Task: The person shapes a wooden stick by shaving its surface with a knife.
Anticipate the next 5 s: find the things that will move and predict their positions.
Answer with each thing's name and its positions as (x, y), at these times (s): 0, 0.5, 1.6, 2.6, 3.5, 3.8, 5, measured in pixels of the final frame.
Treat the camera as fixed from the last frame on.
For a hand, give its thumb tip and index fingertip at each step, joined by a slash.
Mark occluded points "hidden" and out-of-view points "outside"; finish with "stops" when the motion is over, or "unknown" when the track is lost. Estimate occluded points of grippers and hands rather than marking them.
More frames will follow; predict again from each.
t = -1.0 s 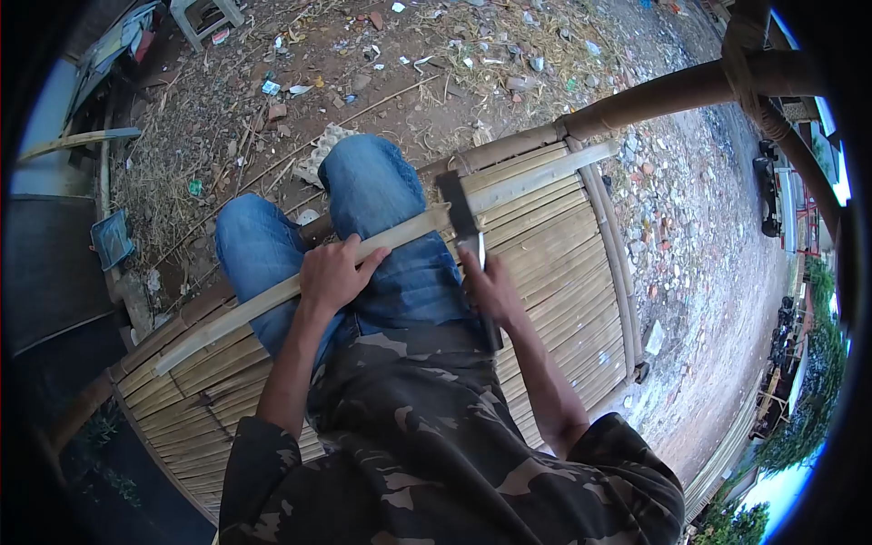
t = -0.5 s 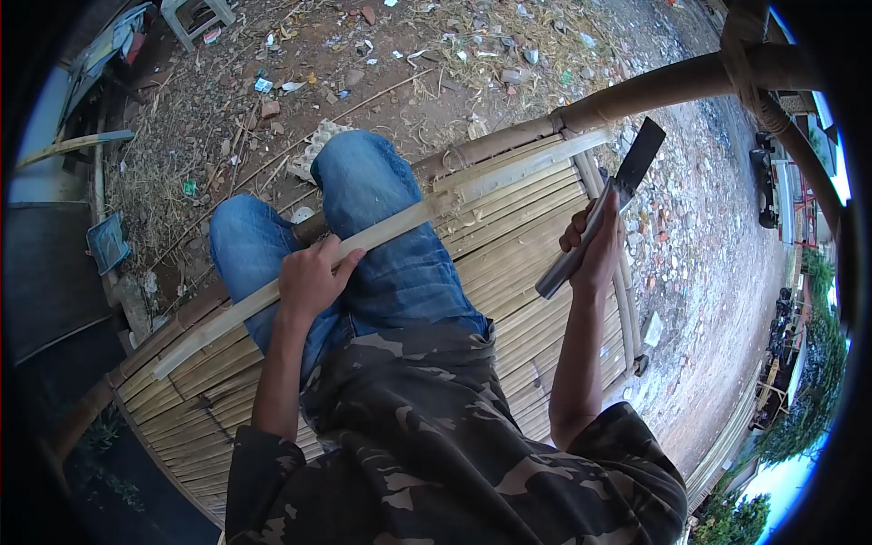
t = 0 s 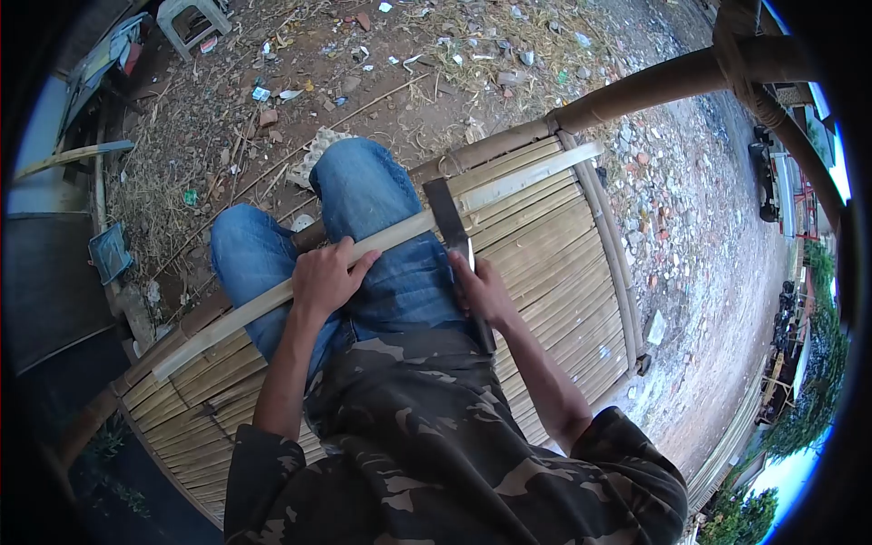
dark-bladed knife with metal handle: (462, 259) (549, 222) (481, 249) (516, 241) (469, 259) (537, 234) (481, 252)
right hand: (451, 255)/(461, 279) (541, 209)/(528, 236) (476, 243)/(475, 275) (512, 227)/(498, 258) (460, 255)/(470, 283) (537, 219)/(524, 245) (470, 244)/(477, 272)

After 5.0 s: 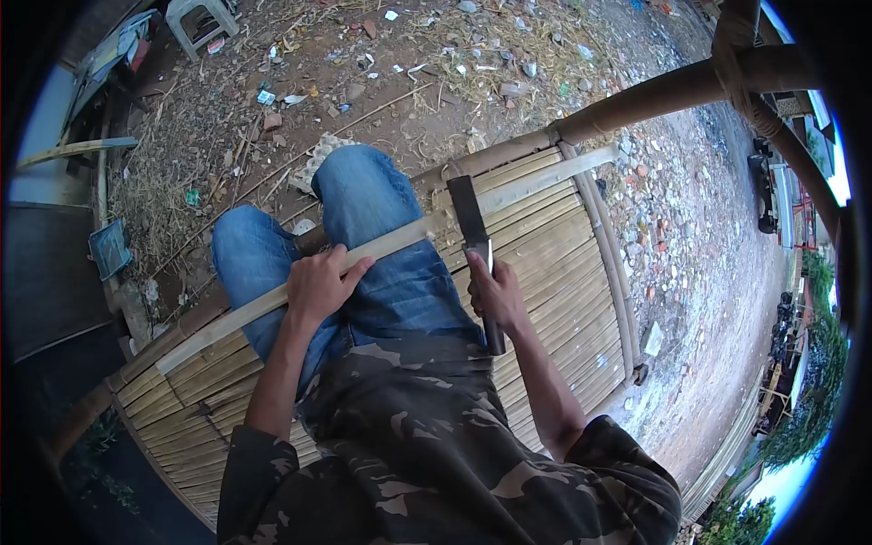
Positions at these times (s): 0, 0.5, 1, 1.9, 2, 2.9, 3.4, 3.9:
long flat bamboo strip: (386, 245) (383, 245) (382, 246) (372, 252) (371, 253) (370, 258) (381, 250) (394, 240)
dark-bladed knife with metal handle: (481, 259) (487, 252) (541, 234) (535, 235) (455, 272) (461, 269) (545, 234) (641, 233)
right hand: (471, 251)/(477, 279) (485, 243)/(482, 270) (543, 221)/(528, 251) (515, 229)/(501, 261) (435, 261)/(453, 283) (452, 266)/(460, 291) (552, 215)/(530, 237) (659, 216)/(628, 222)

